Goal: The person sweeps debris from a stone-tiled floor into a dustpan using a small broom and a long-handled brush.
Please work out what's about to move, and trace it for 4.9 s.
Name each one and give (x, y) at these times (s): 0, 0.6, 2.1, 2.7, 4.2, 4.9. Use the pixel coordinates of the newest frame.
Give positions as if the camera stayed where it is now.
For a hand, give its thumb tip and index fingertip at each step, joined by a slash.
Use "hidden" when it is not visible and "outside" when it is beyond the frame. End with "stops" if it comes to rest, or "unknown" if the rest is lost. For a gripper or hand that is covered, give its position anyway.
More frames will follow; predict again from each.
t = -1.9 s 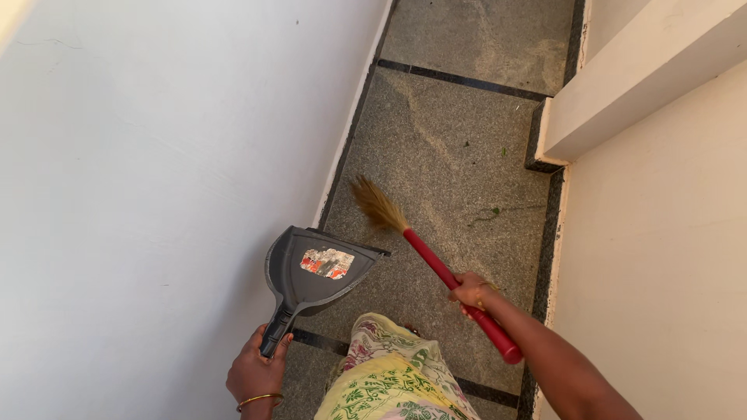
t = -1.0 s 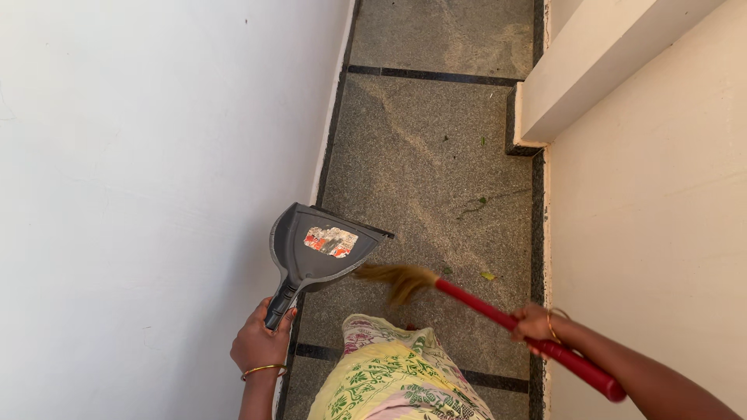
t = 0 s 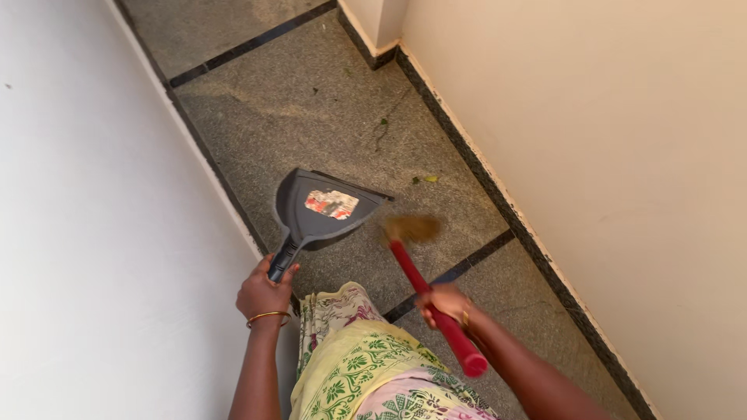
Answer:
dark gray dustpan with sticker: (320, 213) (325, 206) (361, 216) (378, 230) (337, 194) (348, 193)
grass broom with red handle: (420, 286) (498, 330) (612, 402) (525, 289) (466, 222) (465, 190)
left hand: (296, 268)/(274, 258) (305, 263)/(279, 253) (337, 272)/(312, 264) (351, 286)/(326, 271) (302, 238)/(281, 224) (318, 242)/(297, 229)
right hand: (425, 304)/(425, 305) (487, 335)/(487, 339) outside (540, 346)/(540, 323) (463, 249)/(461, 252) (460, 229)/(461, 218)

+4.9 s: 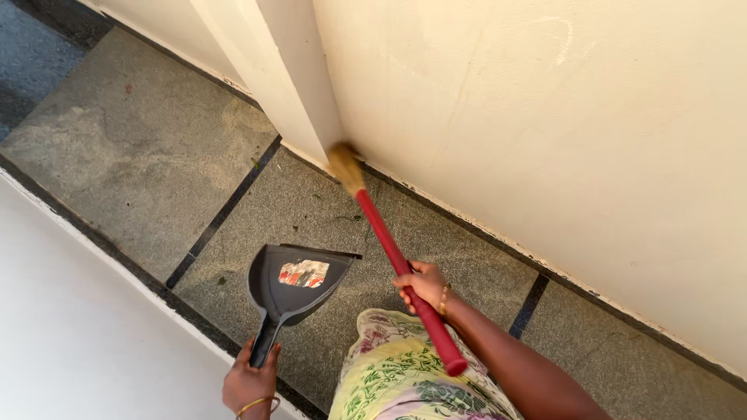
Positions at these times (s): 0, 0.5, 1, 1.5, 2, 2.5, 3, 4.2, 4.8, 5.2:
dark gray dustpan with sticker: (293, 286) (272, 289) (275, 284) (279, 278) (283, 306) (285, 297) (263, 298) (226, 300) (216, 286) (206, 281)
grass broom with red handle: (390, 249) (426, 254) (420, 257) (523, 311) (375, 243) (418, 251) (402, 249) (356, 257) (327, 258) (424, 312)
left hand: (279, 347)/(256, 342) (267, 352)/(241, 352) (272, 347)/(244, 346) (277, 337)/(250, 337) (280, 372)/(254, 371) (279, 363)/(253, 362) (257, 361)/(232, 358) (219, 363)/(196, 364) (212, 347)/(188, 348) (202, 341)/(179, 343)
right hand: (398, 288)/(398, 273) (454, 302)/(452, 276) (443, 295)/(443, 272) (523, 311)/(521, 317) (382, 267)/(383, 259) (443, 301)/(444, 270) (416, 296)/(422, 273) (373, 286)/(375, 265) (342, 284)/(347, 277) (422, 333)/(429, 331)

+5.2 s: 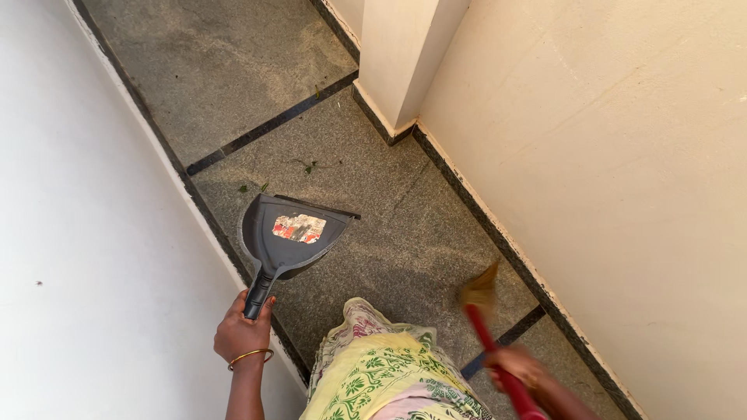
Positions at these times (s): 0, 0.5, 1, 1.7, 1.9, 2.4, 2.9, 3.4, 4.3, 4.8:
dark gray dustpan with sticker: (288, 239) (294, 242) (297, 247) (299, 249) (304, 247) (297, 249) (302, 249) (292, 237) (269, 301) (284, 336)
grass broom with red handle: (488, 341) (496, 307) (439, 290) (437, 238) (468, 245) (460, 278) (458, 261) (466, 291) (410, 285) (451, 364)
left hand: (273, 299)/(248, 292) (277, 302)/(254, 296) (280, 308)/(255, 301) (281, 312)/(257, 304) (286, 307)/(261, 301) (279, 309)/(255, 299) (282, 308)/(258, 296) (280, 299)/(256, 290) (277, 362)/(246, 364) (295, 395)/(262, 399)
right hand: (483, 362)/(486, 361) (508, 371)/(514, 354) (448, 311)/(442, 307) (436, 266)/(437, 257) (461, 284)/(467, 268) (455, 322)/(467, 305) (452, 295)/(458, 285) (463, 343)/(471, 327) (425, 307)/(424, 304) (487, 373)/(485, 363)

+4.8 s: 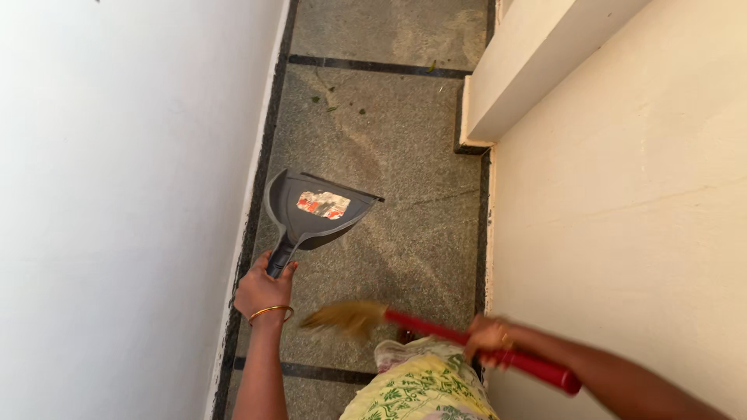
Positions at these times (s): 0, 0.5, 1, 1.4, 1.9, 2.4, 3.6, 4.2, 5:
dark gray dustpan with sticker: (312, 215) (315, 230) (308, 238) (309, 246) (299, 271) (291, 289) (294, 304) (301, 288) (298, 291)
grass broom with red handle: (434, 330) (439, 270) (448, 244) (470, 221) (426, 307) (423, 285) (431, 208) (462, 205) (425, 265)
left hand: (296, 265)/(269, 253) (306, 284)/(280, 274) (305, 297)/(278, 293) (303, 301)/(279, 295) (291, 326)/(268, 321) (295, 349)/(269, 354) (310, 366)/(280, 375) (308, 348)/(280, 351) (304, 349)/(276, 352)
right hand: (464, 352)/(466, 348) (476, 306)/(474, 298) (473, 284)/(472, 269) (482, 247)/(489, 246) (463, 323)/(459, 315) (476, 319)/(470, 311) (441, 233)/(446, 235) (479, 238)/(481, 230) (467, 293)/(458, 272)

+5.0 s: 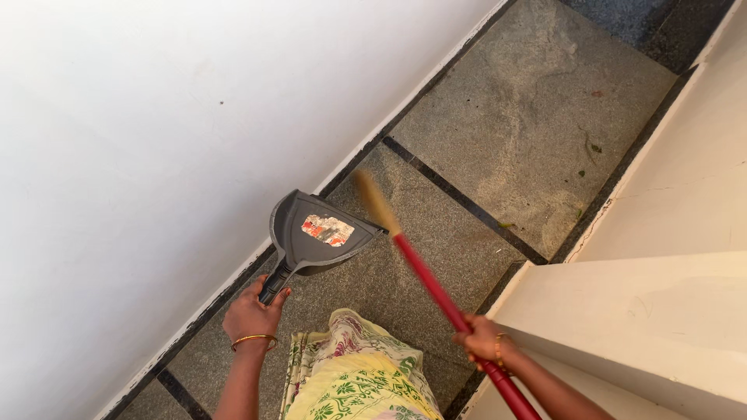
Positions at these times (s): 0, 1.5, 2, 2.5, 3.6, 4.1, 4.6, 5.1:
dark gray dustpan with sticker: (315, 238) (357, 156) (365, 134) (388, 110) (403, 123) (398, 107) (419, 110) (437, 110)
grass broom with red handle: (434, 288) (453, 242) (480, 244) (483, 240) (463, 237) (415, 224) (428, 323) (471, 249)
left hand: (290, 289)/(266, 276) (322, 200)/(301, 183) (330, 174)/(312, 159) (347, 141)/(331, 122) (355, 130)/(353, 109) (349, 115)/(345, 95) (372, 115)/(370, 94) (389, 114)/(388, 96)
right hand: (458, 336)/(460, 313) (492, 270)/(473, 252) (503, 261)/(499, 253) (500, 269)/(501, 264) (446, 261)/(440, 265) (404, 227)/(403, 233) (423, 306)/(416, 311) (439, 280)/(441, 284)

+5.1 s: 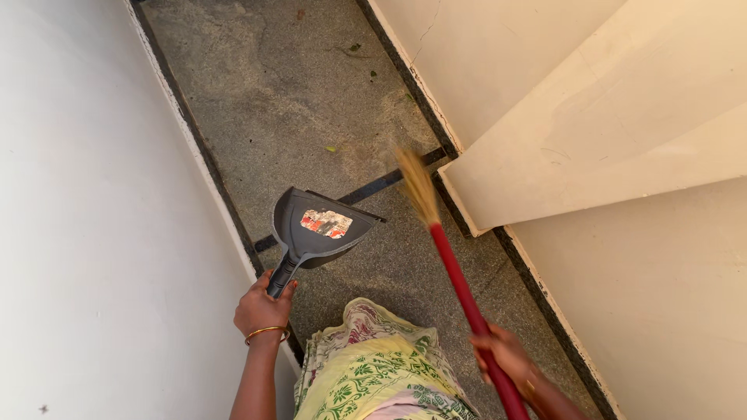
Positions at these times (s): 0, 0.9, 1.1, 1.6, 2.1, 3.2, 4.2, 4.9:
dark gray dustpan with sticker: (316, 232) (307, 196) (297, 195) (280, 188) (275, 186) (287, 178) (284, 159) (280, 172)
grass broom with red handle: (458, 280) (453, 331) (388, 266) (432, 314) (458, 294) (401, 188) (429, 209) (434, 221)
left hand: (294, 285)/(274, 272) (284, 245)/(263, 228) (274, 245)/(253, 229) (262, 239)/(239, 228) (257, 237)/(233, 225) (264, 230)/(244, 216) (260, 211)/(235, 196) (265, 223)/(238, 213)
right hand: (473, 337)/(473, 327) (448, 343)/(450, 348) (386, 275)/(385, 280) (423, 316)/(424, 321) (477, 331)/(476, 331) (395, 205)/(399, 208) (428, 224)/(426, 231) (427, 233)/(431, 237)

